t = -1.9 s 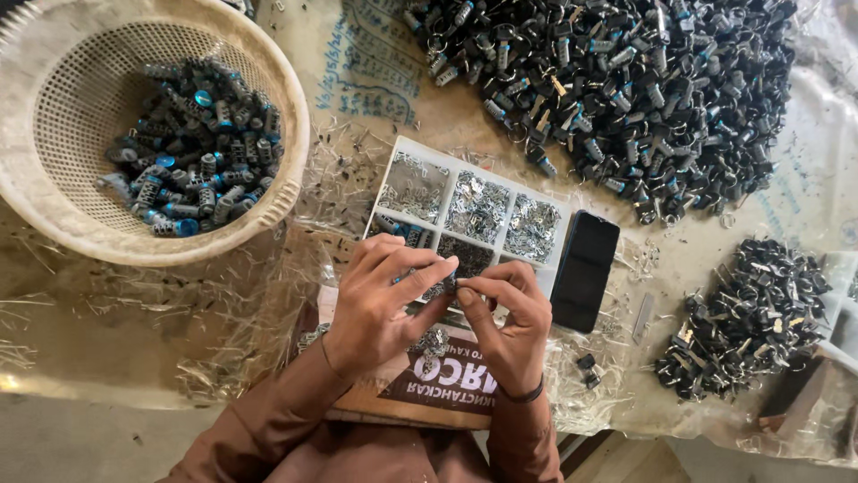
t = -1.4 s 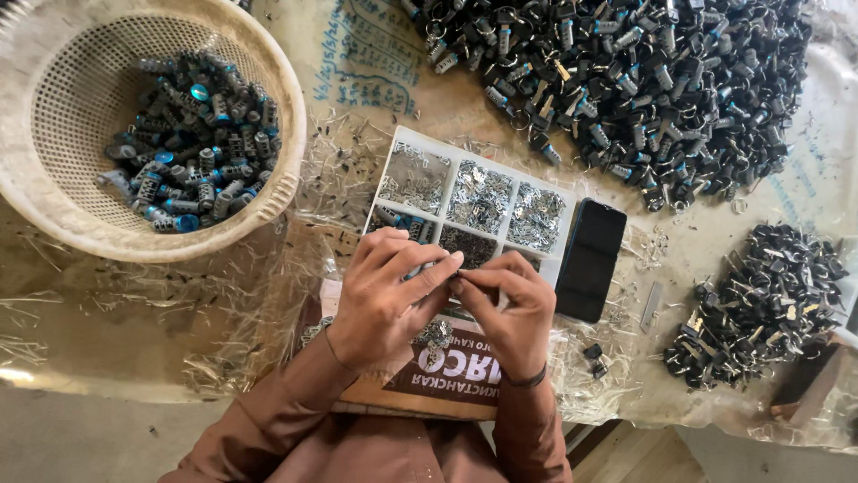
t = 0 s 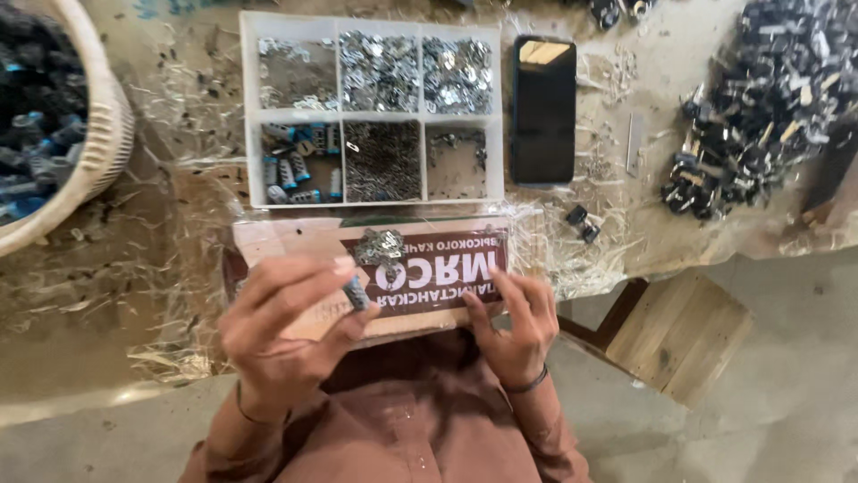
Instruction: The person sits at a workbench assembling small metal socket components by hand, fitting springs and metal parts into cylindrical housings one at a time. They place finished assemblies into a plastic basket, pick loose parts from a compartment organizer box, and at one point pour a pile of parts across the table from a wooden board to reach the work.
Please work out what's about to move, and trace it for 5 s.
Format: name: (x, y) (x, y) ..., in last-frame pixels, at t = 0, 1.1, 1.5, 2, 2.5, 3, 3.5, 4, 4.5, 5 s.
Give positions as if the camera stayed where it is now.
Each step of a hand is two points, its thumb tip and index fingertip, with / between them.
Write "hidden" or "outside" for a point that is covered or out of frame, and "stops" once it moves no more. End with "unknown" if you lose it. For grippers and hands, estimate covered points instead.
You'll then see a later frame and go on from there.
grey lock cylinder with blue cap: (355, 291) (446, 322) (427, 308) (416, 311) (412, 309) (344, 275) (388, 306) (412, 315) (410, 311) (403, 299)
left hand: (372, 307)/(345, 270) (444, 342)/(441, 295) (426, 327)/(422, 286) (417, 330)/(417, 286) (409, 330)/(407, 288) (354, 295)/(331, 255) (394, 326)/(384, 287) (408, 336)/(405, 291) (407, 327)/(408, 289) (402, 319)/(396, 278)
right hand: (467, 293)/(495, 267) (443, 355)/(451, 356) (466, 314)/(474, 306) (436, 310)/(441, 298) (453, 293)/(454, 283) (394, 331)/(409, 282) (431, 345)/(434, 337) (435, 308)/(438, 301) (426, 318)/(432, 298) (426, 315)/(490, 233)

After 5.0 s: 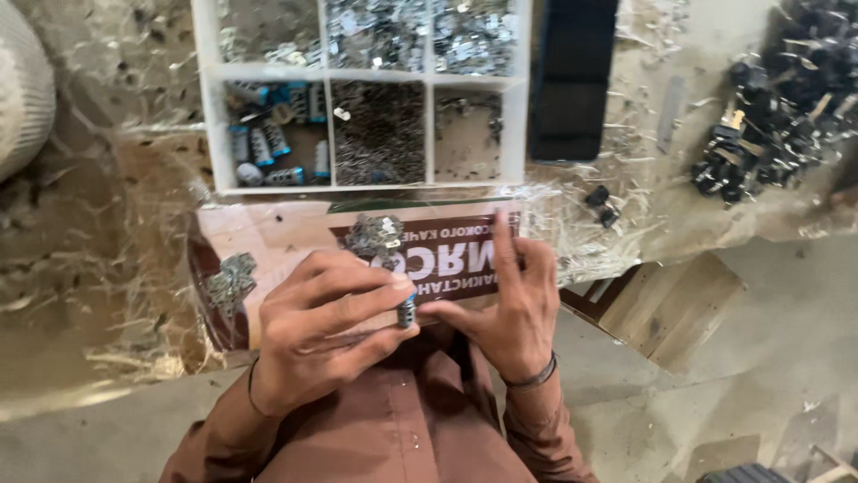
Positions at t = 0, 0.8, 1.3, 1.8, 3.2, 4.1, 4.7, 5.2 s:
grey lock cylinder with blue cap: (406, 310) (428, 323) (421, 322) (346, 294) (332, 314) (389, 335) (396, 331) (359, 329)
left hand: (404, 330)/(400, 288) (420, 344)/(420, 297) (414, 340)/(416, 299) (356, 315)/(331, 270) (342, 335)/(316, 295) (384, 351)/(378, 314) (386, 350)/(387, 314) (365, 350)/(346, 311)
right hand: (428, 311)/(503, 223) (447, 319)/(462, 311) (443, 317)/(437, 312) (386, 324)/(408, 264) (372, 329)/(398, 271) (436, 330)/(442, 323) (413, 326)/(421, 324) (403, 302)/(417, 274)

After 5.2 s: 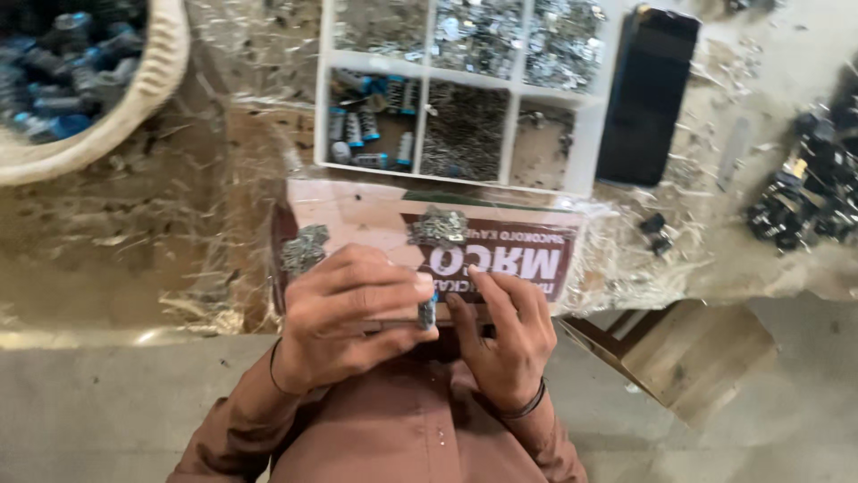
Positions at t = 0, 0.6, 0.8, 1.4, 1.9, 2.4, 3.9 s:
grey lock cylinder with blue cap: (428, 309) (430, 310) (456, 323) (460, 324) (484, 307) (477, 280) (452, 298)
black-headed keys on a ring: (656, 233) (656, 233) (656, 233) (656, 233) (656, 233) (667, 235) (485, 305)
left hand: (426, 330)/(422, 287) (431, 328)/(427, 288) (444, 340)/(453, 298) (448, 343)/(458, 300) (454, 329)/(476, 298) (466, 291)/(477, 269) (435, 302)/(436, 285)
right hand: (456, 296)/(476, 270) (475, 353)/(474, 343) (487, 331)/(497, 322) (470, 323)/(488, 322) (475, 320)/(490, 298) (659, 224)/(688, 212) (481, 317)/(495, 281)

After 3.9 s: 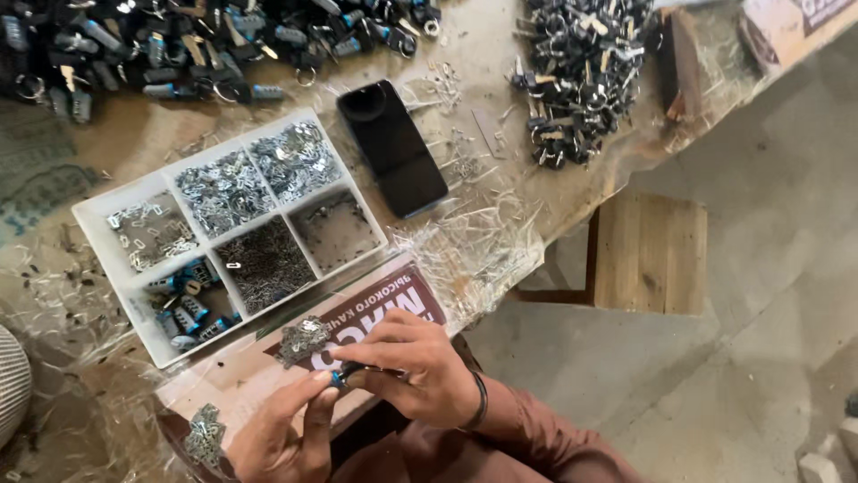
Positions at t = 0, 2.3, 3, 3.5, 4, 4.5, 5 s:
grey lock cylinder with blue cap: (330, 381) outside (281, 247) (225, 263) (146, 106) hidden hidden
black-headed keys on a ring: (354, 369) (49, 240) (313, 256) (257, 263) (187, 99) hidden hidden
wooden stool: (646, 255) (646, 255) (646, 255) (577, 339) (559, 317) (541, 296) (625, 274)
left hand: (332, 390)/(320, 378) (37, 271)/outside (270, 267)/(282, 233) (229, 275)/(214, 246) (180, 102)/(160, 81) (517, 147)/(533, 96) (651, 313)/(645, 259)

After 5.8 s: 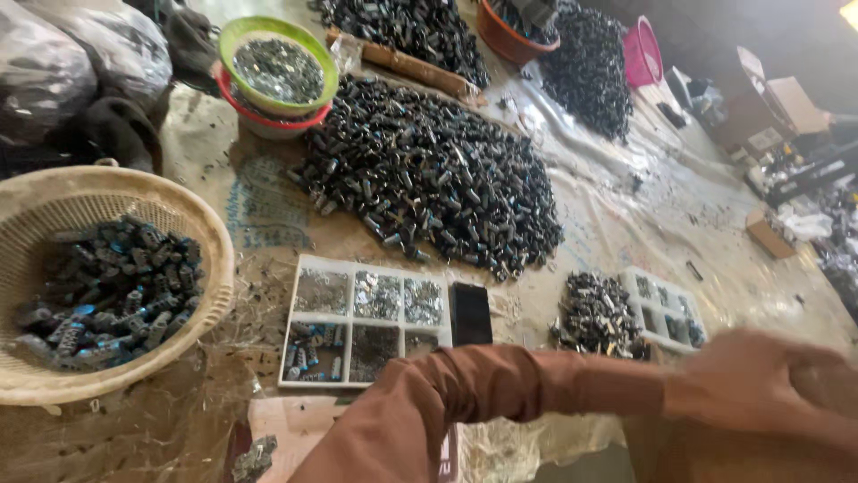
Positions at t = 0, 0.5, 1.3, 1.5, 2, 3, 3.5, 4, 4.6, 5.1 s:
wooden stool: (751, 436) (684, 99) outside outside outside outside outside (509, 19) hidden hidden
left hand: outside/(840, 392) outside outside outside outside outside outside unknown
right hand: (707, 428)/(734, 420) (640, 182)/(652, 166) (470, 15)/outside (489, 3)/outside (493, 100)/(532, 58) (504, 231)/(511, 202) (513, 262)/(519, 233) (520, 303)/(528, 273) (439, 417)/(443, 383) (396, 427)/(399, 399)

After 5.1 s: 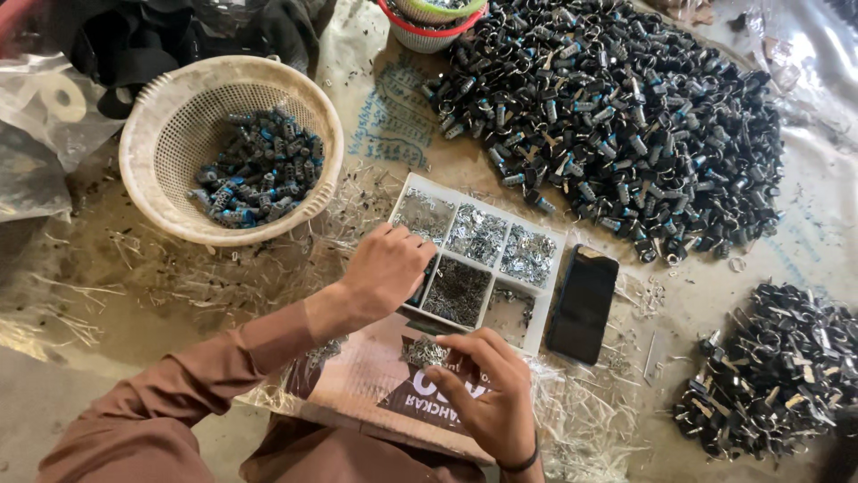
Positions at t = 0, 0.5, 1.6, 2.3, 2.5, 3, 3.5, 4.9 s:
grey lock cylinder with blue cap: hidden hidden (445, 240) (440, 244) (437, 246) (442, 257) (445, 260) (450, 254)
left hand: (418, 270)/(422, 259) (406, 266)/(412, 261) (438, 254)/(451, 219) (436, 258)/(447, 225) (439, 262)/(445, 227) (438, 273)/(446, 239) stops
right hand: (429, 371)/(442, 343) (433, 336)/(442, 316) (458, 266)/(467, 249) (445, 276)/(453, 269) (459, 266)/(463, 260) (460, 270)/(458, 264) (457, 272)/(459, 264) (462, 256)/(464, 255)

